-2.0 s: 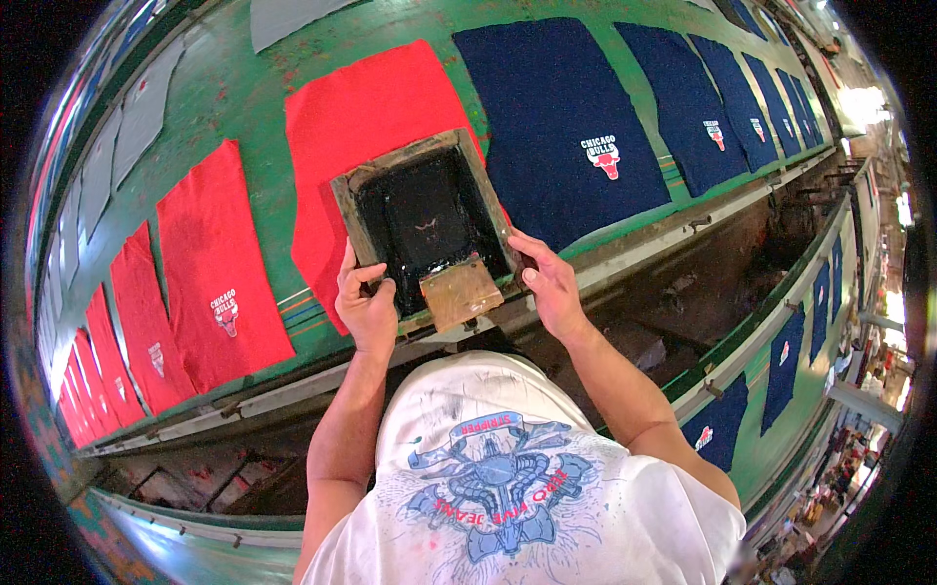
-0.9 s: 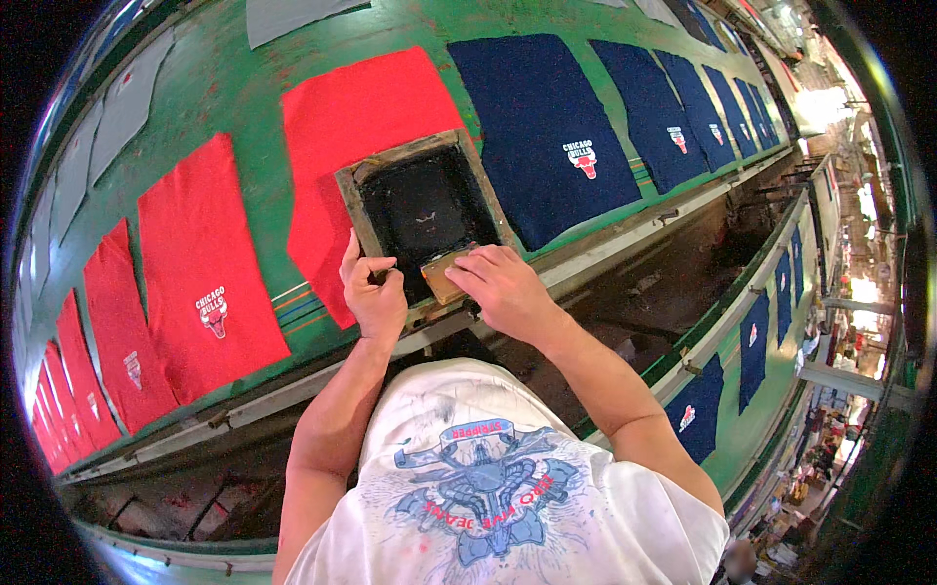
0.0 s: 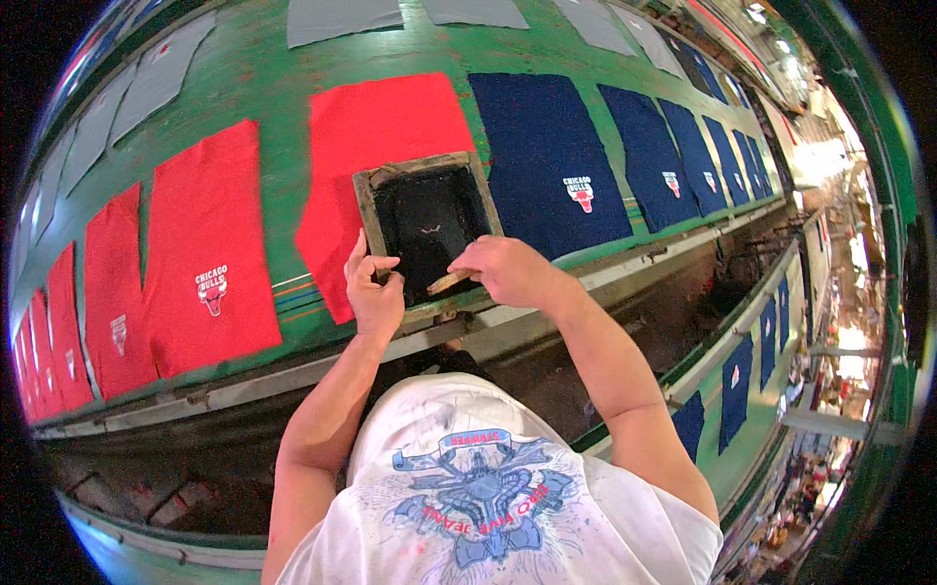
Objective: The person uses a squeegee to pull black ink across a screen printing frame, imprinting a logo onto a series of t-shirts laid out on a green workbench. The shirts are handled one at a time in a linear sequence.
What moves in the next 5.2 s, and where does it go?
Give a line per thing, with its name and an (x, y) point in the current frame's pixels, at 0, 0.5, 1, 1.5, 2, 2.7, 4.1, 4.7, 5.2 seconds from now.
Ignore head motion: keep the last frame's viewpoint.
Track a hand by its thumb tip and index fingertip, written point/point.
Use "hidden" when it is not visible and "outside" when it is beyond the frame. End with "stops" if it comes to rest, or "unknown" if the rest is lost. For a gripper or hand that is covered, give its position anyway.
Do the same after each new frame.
wooden screen printing frame: (429, 231) (425, 237) (423, 237) (427, 235) (429, 228) (565, 194) (577, 200) stops
wooden squeegee: (451, 279) (416, 186) (436, 273) (448, 297) (451, 303) (586, 255) (604, 249) stops
left hand: (393, 276)/(394, 263) (373, 266)/(355, 238) (372, 269)/(356, 236) (382, 271)/(371, 236) (378, 277)/(382, 250) (526, 232)/(533, 211) (539, 231)/(542, 218) stops
right hand: (479, 272)/(456, 268) (442, 191)/(417, 179) (453, 288)/(435, 274) (470, 309)/(462, 276) (499, 290)/(495, 258) (614, 249)/(611, 228) (628, 247)/(622, 226) stops

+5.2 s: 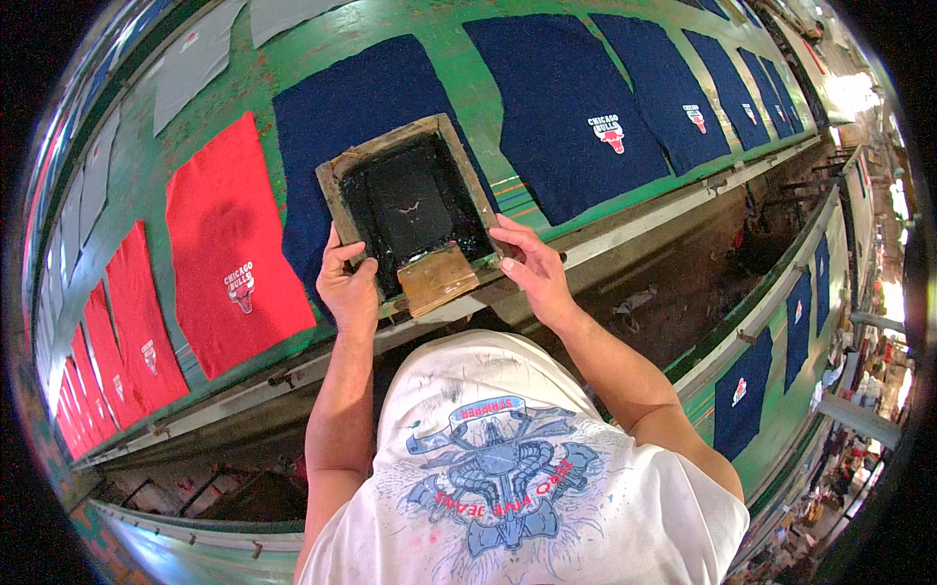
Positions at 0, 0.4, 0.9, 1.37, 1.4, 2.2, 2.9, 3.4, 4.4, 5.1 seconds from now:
wooden squeegee: (436, 279) (436, 279) (436, 279) (436, 279) (436, 279) (436, 279) (436, 279) (436, 279) (427, 273) (446, 156)
left hand: (371, 261)/(364, 248) (370, 262)/(361, 249) (372, 260)/(365, 249) (371, 260)/(364, 249) (371, 260)/(364, 249) (370, 261)/(364, 250) (372, 262)/(368, 249) (370, 262)/(368, 252) (379, 264)/(376, 251) (379, 253)/(367, 228)
right hand: (502, 265)/(493, 232) (505, 268)/(493, 234) (508, 264)/(497, 234) (509, 267)/(497, 236) (510, 267)/(497, 236) (512, 267)/(499, 235) (514, 448)/(436, 439) (424, 338)/(360, 347) (462, 280)/(435, 261) (449, 175)/(455, 161)

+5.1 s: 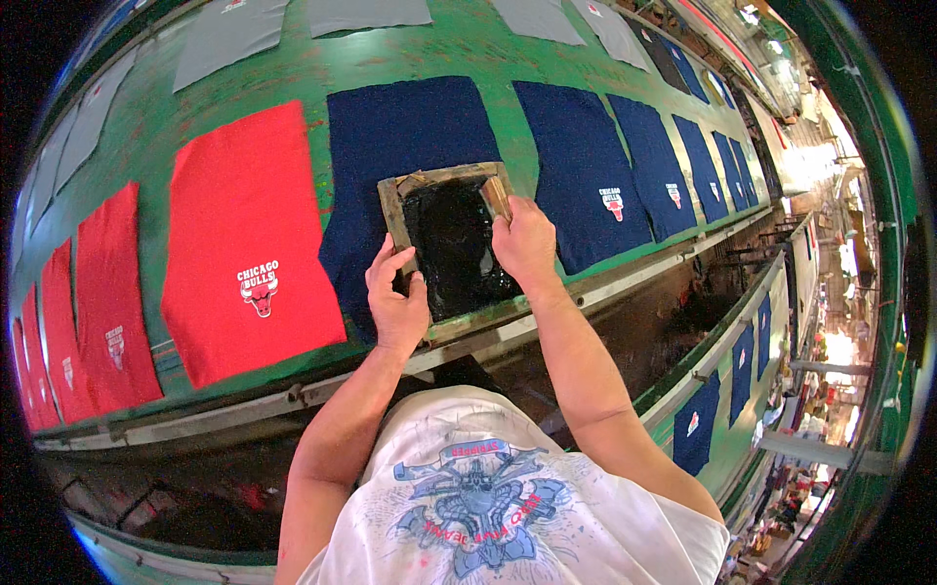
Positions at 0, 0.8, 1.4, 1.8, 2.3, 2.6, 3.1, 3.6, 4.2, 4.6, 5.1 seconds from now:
wooden screen printing frame: (451, 247) (445, 247) (442, 247) (452, 244) (343, 298) (344, 324) (422, 280) (607, 201) (605, 210) stops
wooden squeegee: (498, 200) (462, 268) (482, 307) (482, 307) (393, 399) (397, 413) (459, 372) (625, 258) stops
left hand: (415, 277)/(411, 251) (395, 282)/(385, 251) (395, 280)/(384, 252) (405, 290)/(408, 262) (258, 378)/(256, 368) (288, 402)/(288, 402) (353, 370)/(347, 350) (574, 238)/(584, 226) (571, 238)/(579, 229) stops
right hand: (498, 217)/(503, 206) (476, 280)/(461, 268) (504, 309)/(495, 278) (511, 300)/(510, 264) (480, 401)/(455, 355) (482, 407)/(449, 369) (537, 362)/(517, 322) (649, 255)/(642, 233) stops

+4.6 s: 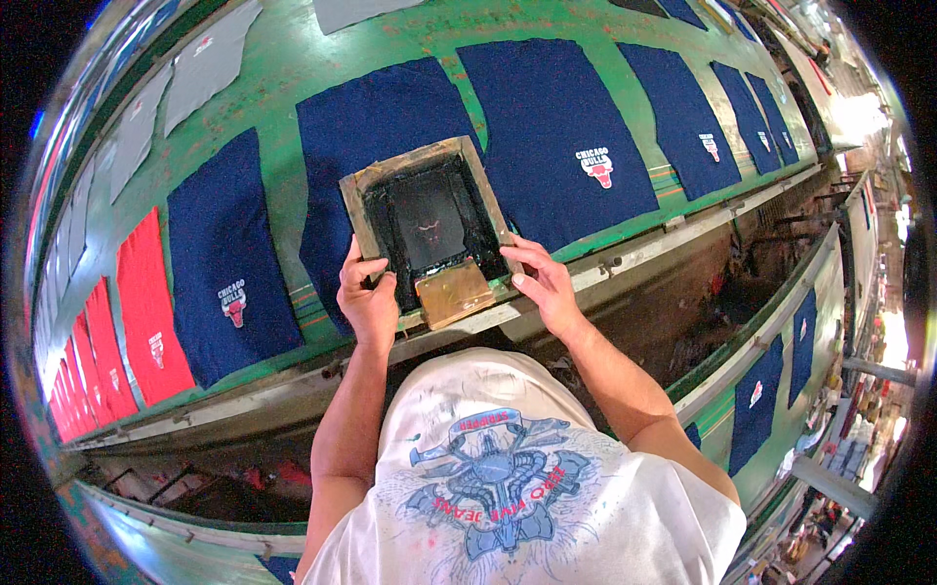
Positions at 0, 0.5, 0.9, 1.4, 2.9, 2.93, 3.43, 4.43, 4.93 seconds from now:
wooden screen printing frame: (427, 230) (428, 228) (427, 229) (426, 228) (427, 234) (426, 233) (427, 228) (299, 313) (313, 316)
wooden squeegee: (454, 294) (454, 294) (454, 294) (454, 294) (430, 243) (431, 251) (454, 296) (348, 399) (357, 403)
left hand: (387, 274)/(382, 265) (388, 273)/(382, 267) (389, 271)/(383, 266) (387, 274)/(383, 266) (392, 279)/(391, 273) (392, 279)/(391, 273) (389, 274)/(386, 268) (275, 393)/(254, 387) (290, 387)/(272, 382)
right hand: (512, 281)/(504, 251) (515, 276)/(507, 246) (519, 271)/(511, 243) (513, 284)/(510, 258) (456, 251)/(426, 239) (458, 260)/(428, 247) (478, 301)/(467, 265) (433, 327)/(389, 294) (434, 373)/(398, 326)

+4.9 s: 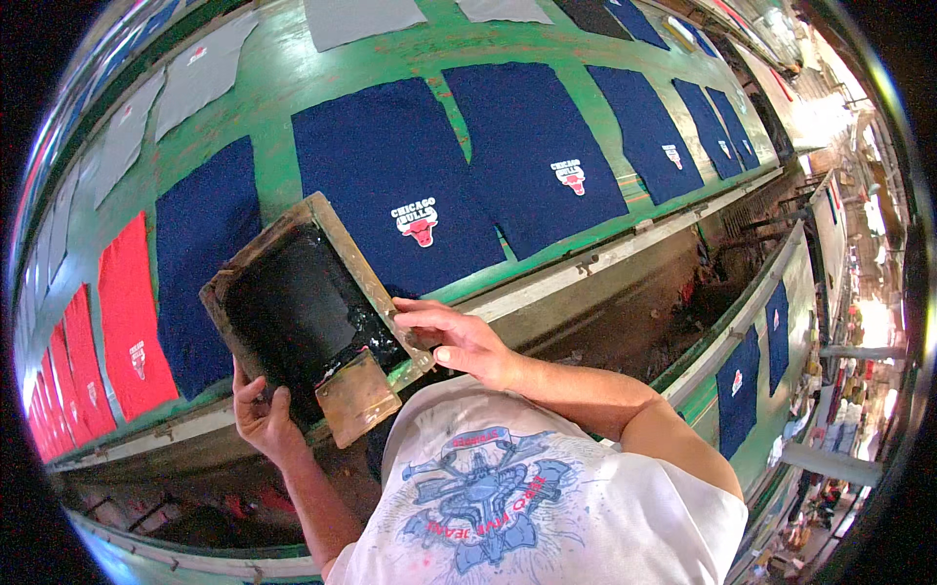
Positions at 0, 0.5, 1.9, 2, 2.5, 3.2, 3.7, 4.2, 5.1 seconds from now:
wooden screen printing frame: (312, 312) (462, 206) (567, 186) (566, 186) (572, 186) (559, 187) (553, 191) (556, 193) (569, 187)
wooden squeegee: (357, 398) (503, 285) (606, 228) (606, 228) (606, 228) (598, 225) (593, 226) (568, 172) (594, 230)
left hand: (283, 392)/(265, 384) (406, 277)/(399, 258) (533, 219)/(533, 209) (533, 220)/(533, 210) (538, 216)/(540, 207) (532, 219)/(532, 213) (527, 227)/(530, 215) (527, 225)/(530, 219) (532, 219)/(534, 210)
right hand: (438, 356)/(398, 318) (564, 251)/(541, 226) (630, 212)/(614, 202) (631, 212)/(614, 202) (636, 222)/(632, 205) (610, 240)/(596, 226) (605, 225)/(589, 222) (581, 180)/(563, 170) (616, 219)/(613, 193)

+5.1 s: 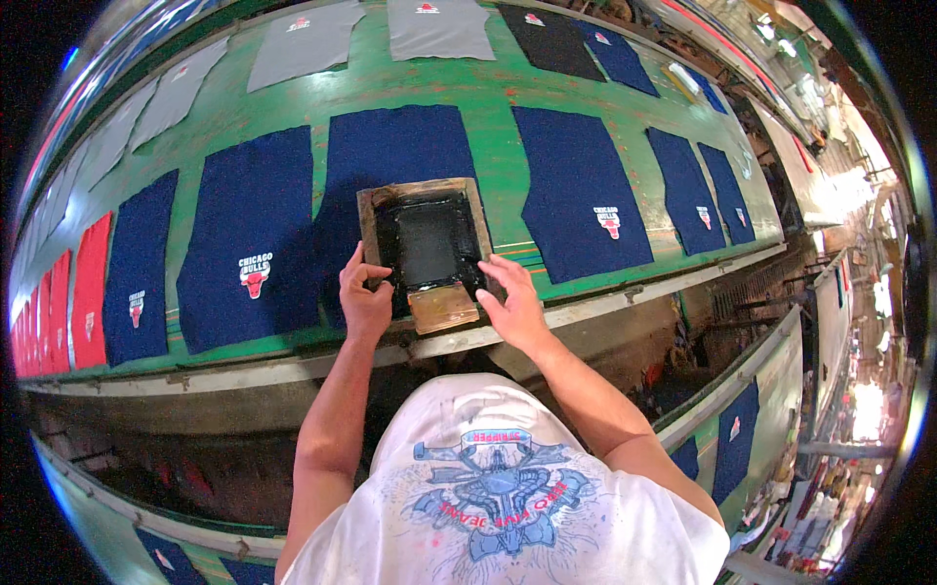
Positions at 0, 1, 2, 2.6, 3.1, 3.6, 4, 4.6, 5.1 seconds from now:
wooden screen printing frame: (426, 253) (555, 205) (602, 228) (601, 229) (592, 230) (595, 229) (600, 231) (599, 231) (587, 235)
wooden squeegee: (442, 307) (579, 265) (628, 270) (628, 270) (628, 270) (619, 263) (644, 233) (613, 217) (596, 201)
left hand: (383, 284)/(385, 274) (504, 243)/(511, 227) (565, 257)/(570, 247) (564, 256)/(568, 246) (564, 257)/(568, 248) (566, 255)/(570, 248) (569, 244)/(567, 230) (571, 244)/(557, 215) (558, 252)/(539, 229)
right hand: (478, 297)/(480, 265) (610, 262)/(605, 241) (644, 269)/(637, 255) (645, 267)/(639, 252) (643, 274)/(646, 258) (631, 273)/(621, 259) (645, 246)/(649, 236) (620, 224)/(615, 212) (610, 211)/(596, 196)

